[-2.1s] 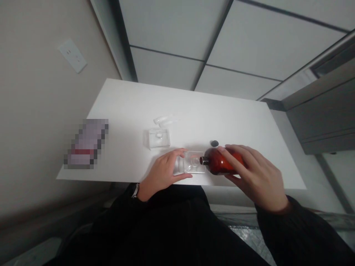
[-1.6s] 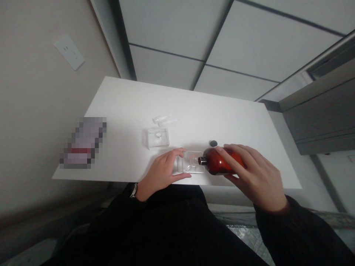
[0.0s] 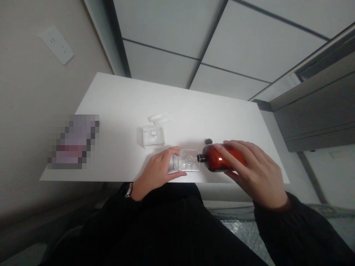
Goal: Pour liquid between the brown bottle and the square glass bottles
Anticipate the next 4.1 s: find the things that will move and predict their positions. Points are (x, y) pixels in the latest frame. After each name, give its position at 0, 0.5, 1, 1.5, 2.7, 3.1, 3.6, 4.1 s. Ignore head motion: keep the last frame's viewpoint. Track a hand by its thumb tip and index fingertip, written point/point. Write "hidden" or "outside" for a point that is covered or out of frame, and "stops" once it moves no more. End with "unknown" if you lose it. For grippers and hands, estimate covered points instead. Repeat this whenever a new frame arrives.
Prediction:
right hand: (226, 159)/(215, 142) (225, 160)/(217, 145) (227, 160)/(218, 144) (228, 159)/(218, 143) (231, 157)/(218, 144) stops

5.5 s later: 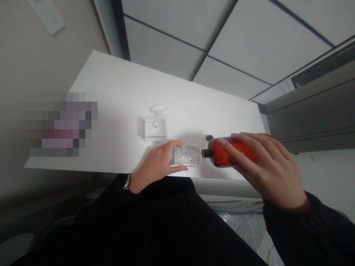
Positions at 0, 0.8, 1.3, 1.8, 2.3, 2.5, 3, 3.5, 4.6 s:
right hand: (237, 153)/(220, 137) (239, 152)/(218, 138) (240, 153)/(217, 138) (240, 152)/(216, 138) (241, 152)/(216, 137) (243, 153)/(215, 138) (244, 153)/(217, 139) (245, 154)/(215, 139) (242, 151)/(215, 140)

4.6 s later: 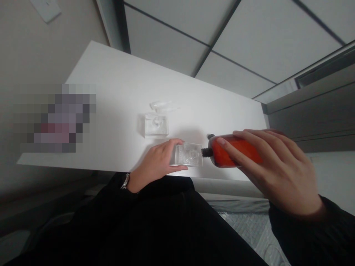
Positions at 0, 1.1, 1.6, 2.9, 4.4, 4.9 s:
brown bottle: (239, 151) (234, 152) (227, 152) (242, 158) (240, 159) (238, 159)
square glass bottle: (187, 154) (187, 155) (187, 155) (194, 156) (185, 128) (185, 128)
left hand: (186, 168)/(182, 145) (186, 168)/(183, 145) (186, 168)/(183, 145) (188, 164)/(199, 148) (158, 135)/(168, 94) (160, 129)/(169, 97)
right hand: (247, 152)/(221, 140) (241, 153)/(218, 141) (233, 154)/(211, 142) (216, 159)/(241, 146) (218, 161)/(230, 147) (217, 161)/(227, 149)

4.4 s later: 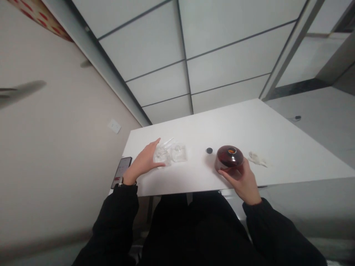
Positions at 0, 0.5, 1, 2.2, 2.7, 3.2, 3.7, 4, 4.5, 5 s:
brown bottle: (229, 160) (224, 162) (222, 162) (219, 162) (192, 139) (194, 141) stops
square glass bottle: (161, 154) (165, 154) (166, 154) (168, 153) (165, 155) stops
black bottle cap: (209, 151) (209, 151) (209, 151) (209, 151) (209, 151) (212, 149) (216, 147) (211, 127) (200, 133) (201, 133)
left hand: (166, 164)/(162, 139) (166, 160)/(165, 139) (173, 159)/(171, 137) (178, 159)/(175, 140) (155, 139)/(156, 134) (159, 142)/(159, 137) stops
right hand: (218, 170)/(231, 153) (218, 170)/(230, 156) (217, 171)/(229, 157) (215, 170)/(227, 155) (193, 149)/(201, 135) (198, 154)/(203, 136) (210, 149)/(212, 146) (208, 132)/(209, 127) (197, 136)/(196, 132) (197, 137)/(200, 127)

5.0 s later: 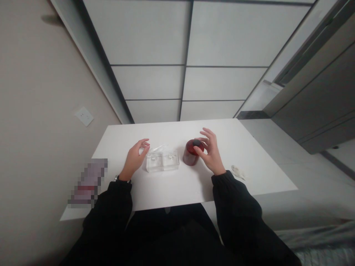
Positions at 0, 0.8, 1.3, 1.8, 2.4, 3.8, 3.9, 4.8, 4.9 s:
crumpled white tissue: (238, 173) (238, 173) (235, 175) (192, 172) (165, 179) (186, 174) (210, 169) (169, 181) (190, 172)
right hand: (194, 147)/(197, 137) (199, 145)/(200, 135) (234, 179)/(231, 168) (192, 193)/(188, 175) (164, 202)/(161, 184) (187, 195)/(184, 178) (208, 186)/(206, 171) (170, 205)/(167, 185) (191, 192)/(189, 176)

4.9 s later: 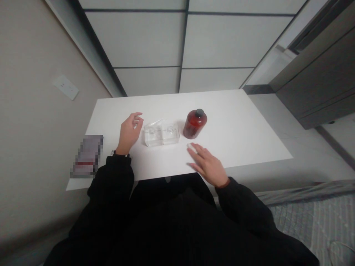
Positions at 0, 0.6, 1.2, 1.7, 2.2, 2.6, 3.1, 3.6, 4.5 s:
crumpled white tissue: (189, 146) (186, 147) (175, 162) (217, 146) (151, 164) (231, 140) (184, 146) (185, 147) (176, 150)
right hand: (190, 164)/(188, 149) (187, 165)/(183, 150) (183, 182)/(174, 167) (213, 164)/(214, 147) (155, 185)/(148, 170) (224, 151)/(228, 139) (177, 165)/(179, 148) (184, 166)/(183, 154) (171, 167)/(172, 154)

